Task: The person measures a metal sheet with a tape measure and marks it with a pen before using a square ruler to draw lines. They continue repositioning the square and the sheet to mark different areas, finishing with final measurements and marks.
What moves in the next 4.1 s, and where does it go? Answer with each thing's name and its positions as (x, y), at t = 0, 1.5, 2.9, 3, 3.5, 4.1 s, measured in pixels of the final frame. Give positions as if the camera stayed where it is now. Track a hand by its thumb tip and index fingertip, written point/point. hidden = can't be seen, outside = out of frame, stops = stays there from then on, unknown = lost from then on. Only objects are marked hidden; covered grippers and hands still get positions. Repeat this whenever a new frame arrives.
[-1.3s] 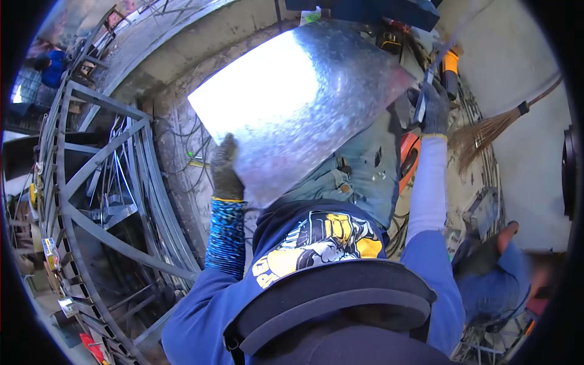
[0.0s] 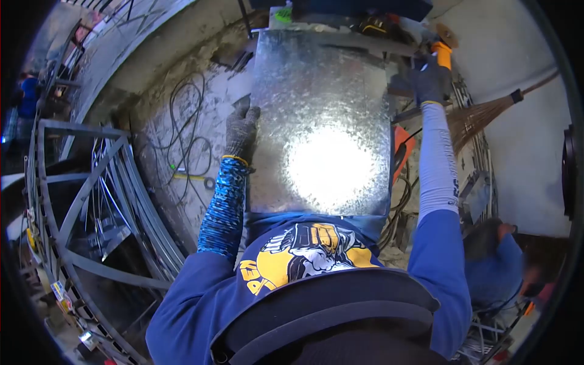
shiny galvanized metal sheet: (320, 123) (299, 151) stops
black and yellow tape measure: (374, 27) (285, 56) (321, 88) (321, 88) (321, 88) (323, 100)
white marker pen: hidden (430, 63) (389, 95) (388, 95) (386, 96) (382, 94)
metal square ruler: (388, 47) (377, 36) (377, 36) (377, 36) (377, 36) hidden
left hand: (256, 108)/(256, 110) (310, 59)/(287, 48) (368, 330)/(417, 295) (358, 364)/(396, 314) (300, 323)/(328, 259) (320, 116)/(314, 77)
right hand: (408, 68)/(420, 57) (415, 61)/(430, 55) (378, 90)/(383, 79) (378, 91)/(383, 79) (375, 91)/(378, 82) (370, 92)/(371, 88)

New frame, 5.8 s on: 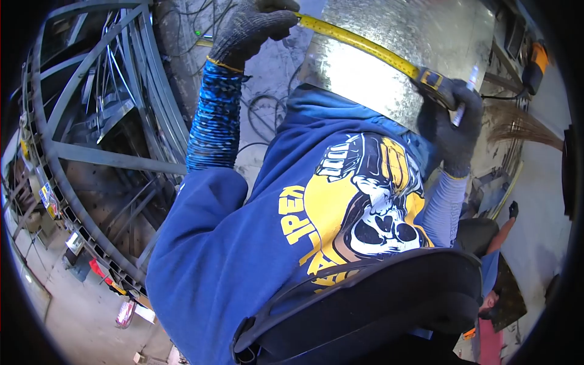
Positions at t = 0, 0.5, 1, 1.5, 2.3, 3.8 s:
black and yellow tape measure: (436, 86) (454, 105) (451, 98) (453, 99) (460, 88) (457, 95)
white marker pen: (465, 95) (483, 113) (476, 98) (485, 106) (487, 93) (414, 67)
left hand: (296, 18)/(297, 12) (322, 35)/(321, 34) (325, 38)/(323, 37) (325, 36)/(325, 33) (327, 20)/(325, 25) (334, 39)/(328, 35)
right hand: (440, 103)/(455, 88) (463, 129)/(474, 103) (448, 104)/(468, 89) (449, 105)/(476, 95) (450, 89)/(478, 79) (409, 59)/(399, 48)

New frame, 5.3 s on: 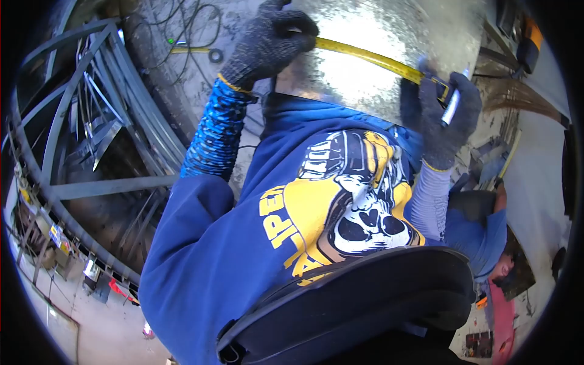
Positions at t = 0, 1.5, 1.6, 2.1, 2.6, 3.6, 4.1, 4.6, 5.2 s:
white marker pen: (454, 99) (448, 90) (450, 92) (450, 94) (450, 93) (377, 85) (374, 87) stops
right hand: (427, 83)/(451, 76) (418, 80)/(445, 70) (420, 79)/(447, 69) (421, 82)/(447, 71) (422, 81)/(445, 69) (353, 76)/(360, 59) (343, 77)/(355, 72) (340, 78)/(351, 72) (340, 78)/(349, 70)

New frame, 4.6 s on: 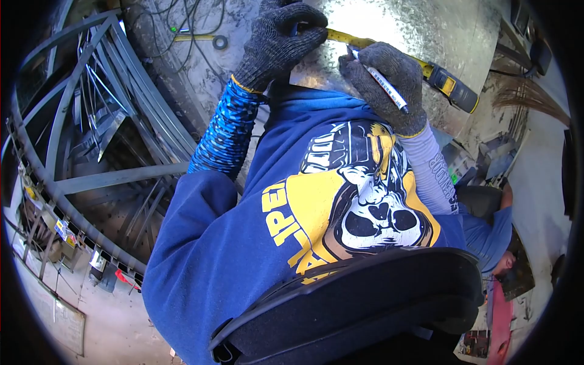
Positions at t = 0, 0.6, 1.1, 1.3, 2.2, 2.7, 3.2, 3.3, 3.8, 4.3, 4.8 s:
black and yellow tape measure: (453, 89) (453, 89) (452, 89) (453, 89) (466, 43) (470, 33) (470, 34) (473, 38) stops
white marker pen: (380, 79) (379, 79) (379, 80) (379, 80) (481, 66) (488, 59) (489, 59) (501, 62) (404, 6) (404, 22) (401, 23)
left hand: (325, 36)/(321, 21) (325, 36)/(321, 21) (325, 37)/(321, 22) (325, 36)/(320, 22) outside outside outside stops
right hand: (348, 70)/(360, 64) (348, 69)/(358, 62) (348, 71)/(358, 63) (347, 70)/(358, 63) (453, 46)/(482, 40) (463, 40)/(486, 28) (467, 46)/(487, 30) (479, 46)/(498, 33) outside (360, 9)/(381, 9) (361, 15)/(371, 8)

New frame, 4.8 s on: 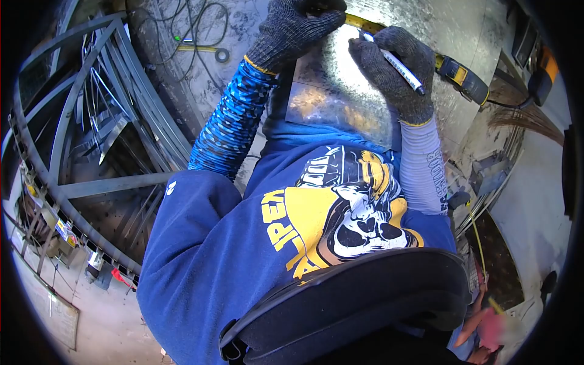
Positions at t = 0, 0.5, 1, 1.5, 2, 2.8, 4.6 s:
black and yellow tape measure: (463, 79) (463, 80) (463, 79) (462, 79) (477, 35) (480, 29) (483, 36)
white marker pen: (393, 63) (393, 64) (395, 63) (474, 100) (488, 52) (491, 48) outside
left hand: (340, 17)/(335, 9) (341, 18)/(336, 9) (340, 19)/(335, 9) (336, 22)/(335, 10) outside outside outside
right hand: (356, 53)/(365, 49) (355, 53)/(364, 49) (356, 51)/(369, 48) (450, 76)/(483, 73) (466, 30)/(491, 27) (463, 24)/(490, 20) outside

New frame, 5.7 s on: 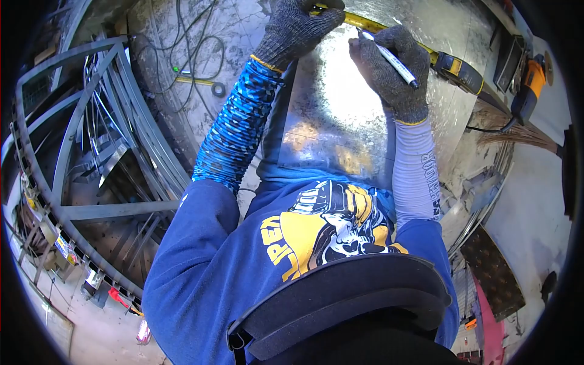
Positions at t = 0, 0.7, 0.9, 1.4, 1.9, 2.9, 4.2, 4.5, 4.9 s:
black and yellow tape measure: (458, 72) (458, 72) (452, 66) (459, 39) (466, 17) stops
white marker pen: (389, 58) (398, 59) (456, 101) (474, 59) (480, 35) (481, 39) outside outside outside
left hand: (341, 16)/(335, 12) (341, 15)/(334, 11) (338, 16)/(334, 10) outside outside stops
right hand: (354, 48)/(375, 48) (362, 44)/(382, 41) (434, 63)/(458, 58) (452, 44)/(479, 36) (454, 20)/(484, 13) (465, 26)/(486, 16) outside outside outside

